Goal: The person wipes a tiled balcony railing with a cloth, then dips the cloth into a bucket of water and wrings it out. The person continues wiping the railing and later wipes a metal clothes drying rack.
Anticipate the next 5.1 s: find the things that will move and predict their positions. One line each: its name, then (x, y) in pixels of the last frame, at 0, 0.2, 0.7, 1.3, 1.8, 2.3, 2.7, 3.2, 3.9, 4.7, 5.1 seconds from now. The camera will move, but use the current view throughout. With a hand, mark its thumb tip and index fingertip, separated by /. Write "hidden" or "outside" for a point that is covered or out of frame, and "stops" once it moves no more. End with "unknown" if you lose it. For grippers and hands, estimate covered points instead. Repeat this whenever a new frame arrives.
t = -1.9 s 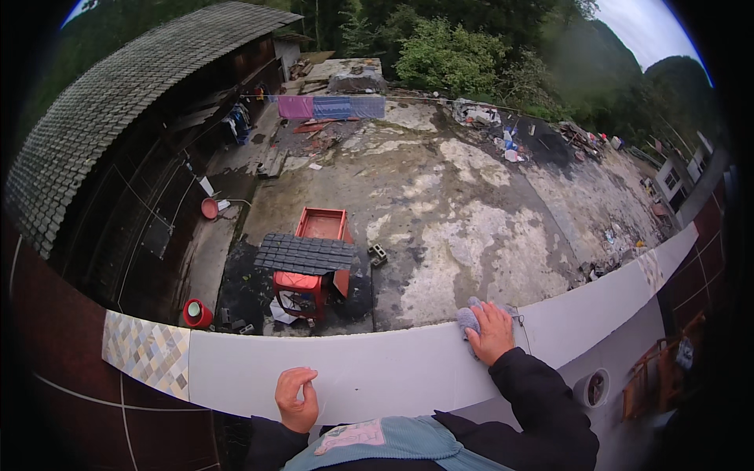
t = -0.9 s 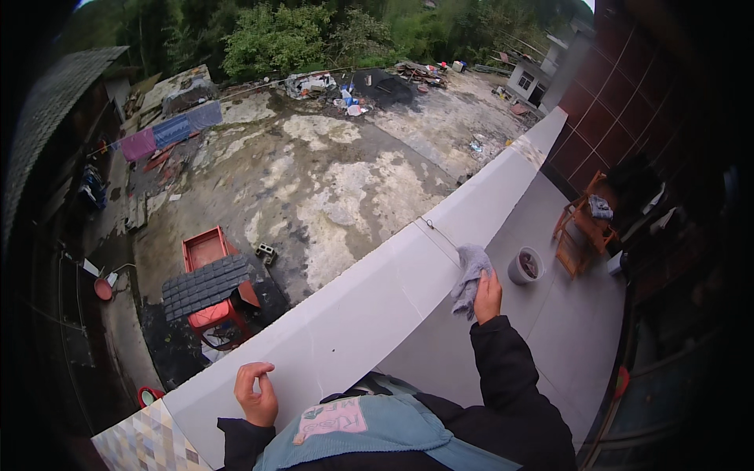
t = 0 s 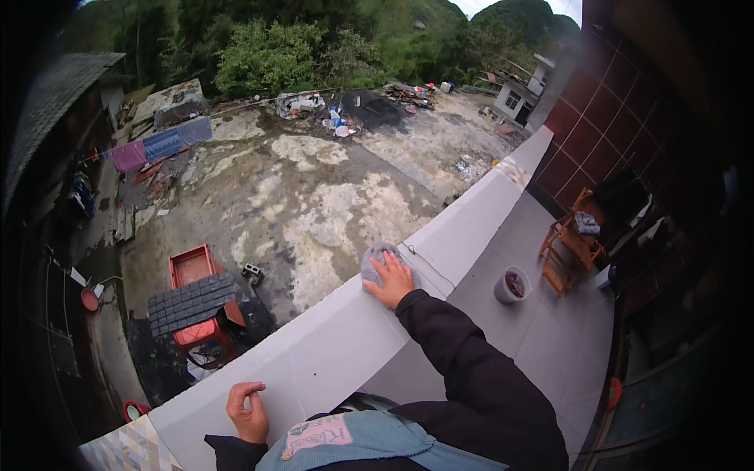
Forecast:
grey cleaning cloth: (381, 263) (365, 276) (289, 331) (279, 369) (412, 277) (325, 425) (393, 276) (460, 318) (463, 304) (428, 251) (440, 254)
left hand: (252, 392)/(258, 389) (250, 394)/(255, 391) (247, 411)/(252, 408) (257, 429)/(261, 424) (292, 435)/(297, 429) (294, 442)/(301, 434) (286, 440)/(294, 436) (280, 441)/(286, 436) (280, 437)/(286, 432) (288, 439)/(293, 434) (300, 435)/(304, 428)
right hand: (365, 285)/(372, 259) (349, 302)/(353, 274) (280, 368)/(271, 334) (287, 400)/(270, 376) (410, 294)/(414, 276) (339, 423)/(327, 411) (398, 287)/(402, 273) (479, 298)/(482, 299) (486, 296)/(480, 295) (433, 236)/(430, 222) (445, 261)/(447, 247)

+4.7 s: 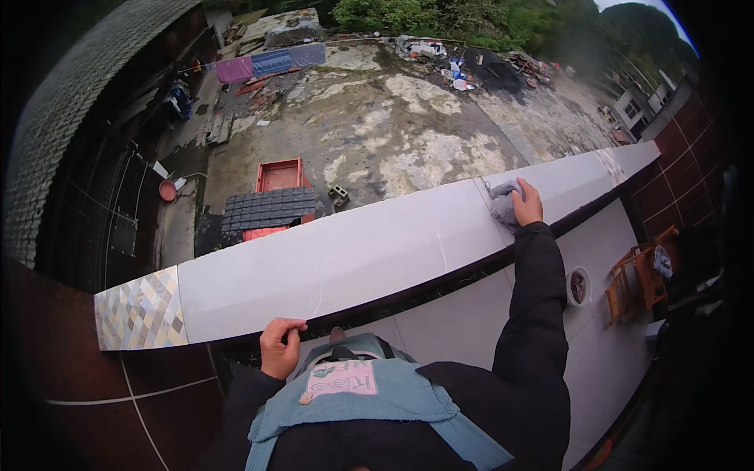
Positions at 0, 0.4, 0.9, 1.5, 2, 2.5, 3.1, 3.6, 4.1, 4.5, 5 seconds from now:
grey cleaning cloth: (505, 204) (517, 215) (520, 255) (354, 245) (331, 245) (328, 254) (299, 248) (225, 275) (185, 303) (206, 310) (280, 292)
left hand: (294, 328)/(301, 324) (307, 328)/(314, 322) (325, 322)/(332, 316) (332, 322)/(335, 302) (357, 257)/(355, 241) (337, 249)/(336, 226) (322, 244)/(316, 218) (231, 261)/(221, 241) (185, 298)/(170, 282) (210, 311)/(193, 290) (293, 318)/(285, 289)
right hand: (515, 191)/(516, 176) (520, 223)/(526, 211) (539, 250)/(533, 238) (355, 284)/(349, 264) (339, 292)/(331, 263) (349, 285)/(345, 265) (314, 290)/(319, 255) (227, 310)/(230, 271) (199, 342)/(187, 306) (237, 350)/(214, 319) (311, 336)/(296, 318)

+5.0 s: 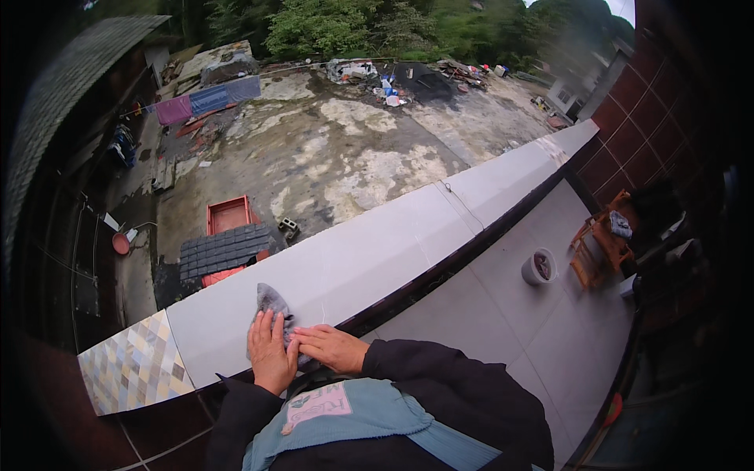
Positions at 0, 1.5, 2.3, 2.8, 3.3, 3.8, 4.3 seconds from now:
grey cleaning cloth: (275, 320) (277, 282) (226, 306) (313, 281) (216, 312) (211, 310) (155, 347)
left hand: (293, 343)/(279, 316) (265, 357)/(259, 330) (227, 357)/(223, 338) (227, 365)/(222, 345) (232, 357)/(215, 335) (230, 331)/(214, 308) (174, 369)/(156, 352)
right hand: (315, 357)/(296, 343) (254, 286)/(259, 251) (232, 331)/(227, 300) (302, 296)/(315, 264) (232, 333)/(216, 298) (233, 328)/(219, 302) (177, 366)/(160, 347)

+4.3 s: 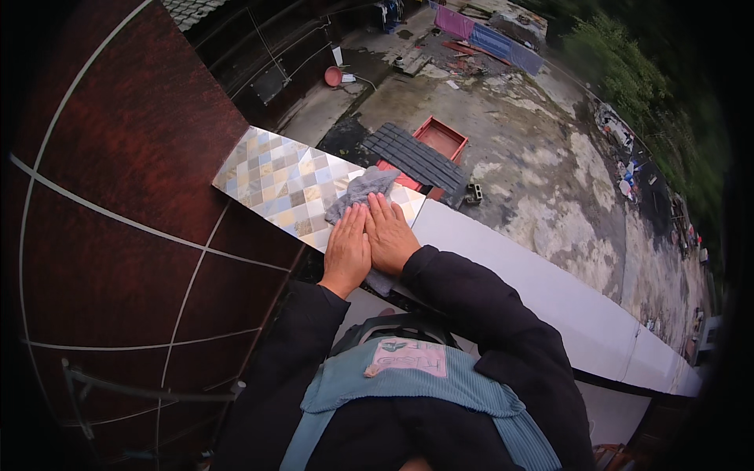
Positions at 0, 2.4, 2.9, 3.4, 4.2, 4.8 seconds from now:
grey cleaning cloth: (364, 203) (264, 155) (245, 167) (256, 175) (343, 227) (344, 208)
left hand: (364, 237)/(363, 208) (256, 162)/(260, 139) (238, 194)/(231, 173) (260, 211)/(252, 188) (345, 262)/(339, 224) (330, 207)/(315, 180)
right hand: (366, 235)/(366, 206) (267, 167)/(263, 142) (246, 199)/(234, 174) (265, 215)/(259, 196) (354, 259)/(351, 245) (388, 190)/(388, 180)

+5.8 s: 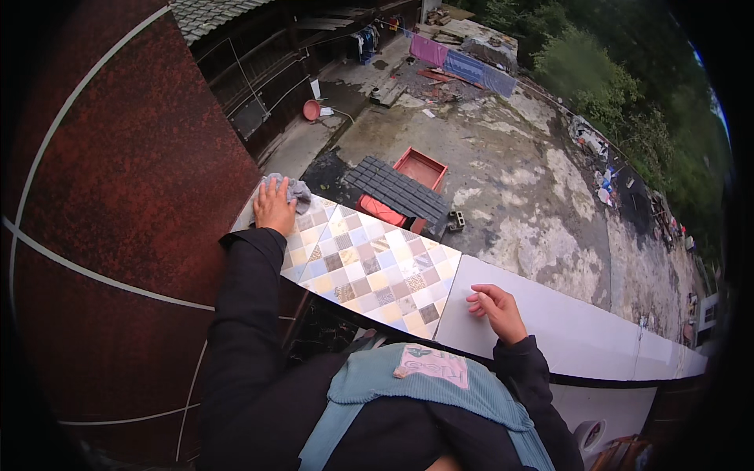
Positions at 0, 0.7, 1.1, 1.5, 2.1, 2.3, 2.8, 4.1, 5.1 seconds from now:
grey cleaning cloth: (290, 194) (240, 221) (264, 255) (356, 306) (464, 352) (511, 342) (544, 308) (575, 310) (613, 347)
left hand: (296, 203)/(287, 179) (241, 230)/(235, 210) (264, 272)/(259, 251) (351, 327)/(356, 301) (446, 372)/(472, 363) (480, 344)/(520, 341) (532, 315)/(554, 305) (562, 319)/(584, 308) (599, 360)/(621, 349)
right hand: (479, 295)/(471, 289) (488, 316)/(480, 310) (493, 319)/(484, 312) (508, 328)/(501, 320) (548, 363)/(543, 356) (565, 379)/(563, 372) (538, 432)/(537, 425) (539, 445)/(539, 439) (556, 448)/(555, 444)

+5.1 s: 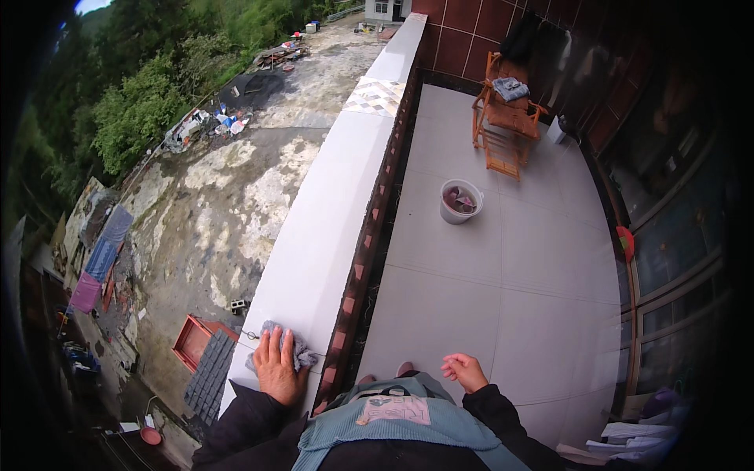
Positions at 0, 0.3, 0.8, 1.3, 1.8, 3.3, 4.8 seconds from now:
grey cleaning cloth: (284, 350) (269, 361) (284, 392) (278, 297) (294, 215) (261, 291) (360, 202)
left hand: (304, 369)/(288, 334) (280, 381)/(252, 352) (303, 395)/(281, 387) (297, 317)/(266, 292) (301, 222)/(284, 212) (275, 309)/(252, 290) (377, 219)/(370, 191)
right hand: (450, 359)/(443, 360) (445, 322)/(438, 322) (458, 260)/(452, 263) (465, 235)/(460, 238) (455, 212)/(451, 216) (437, 203)/(435, 209) (445, 209)/(443, 215)

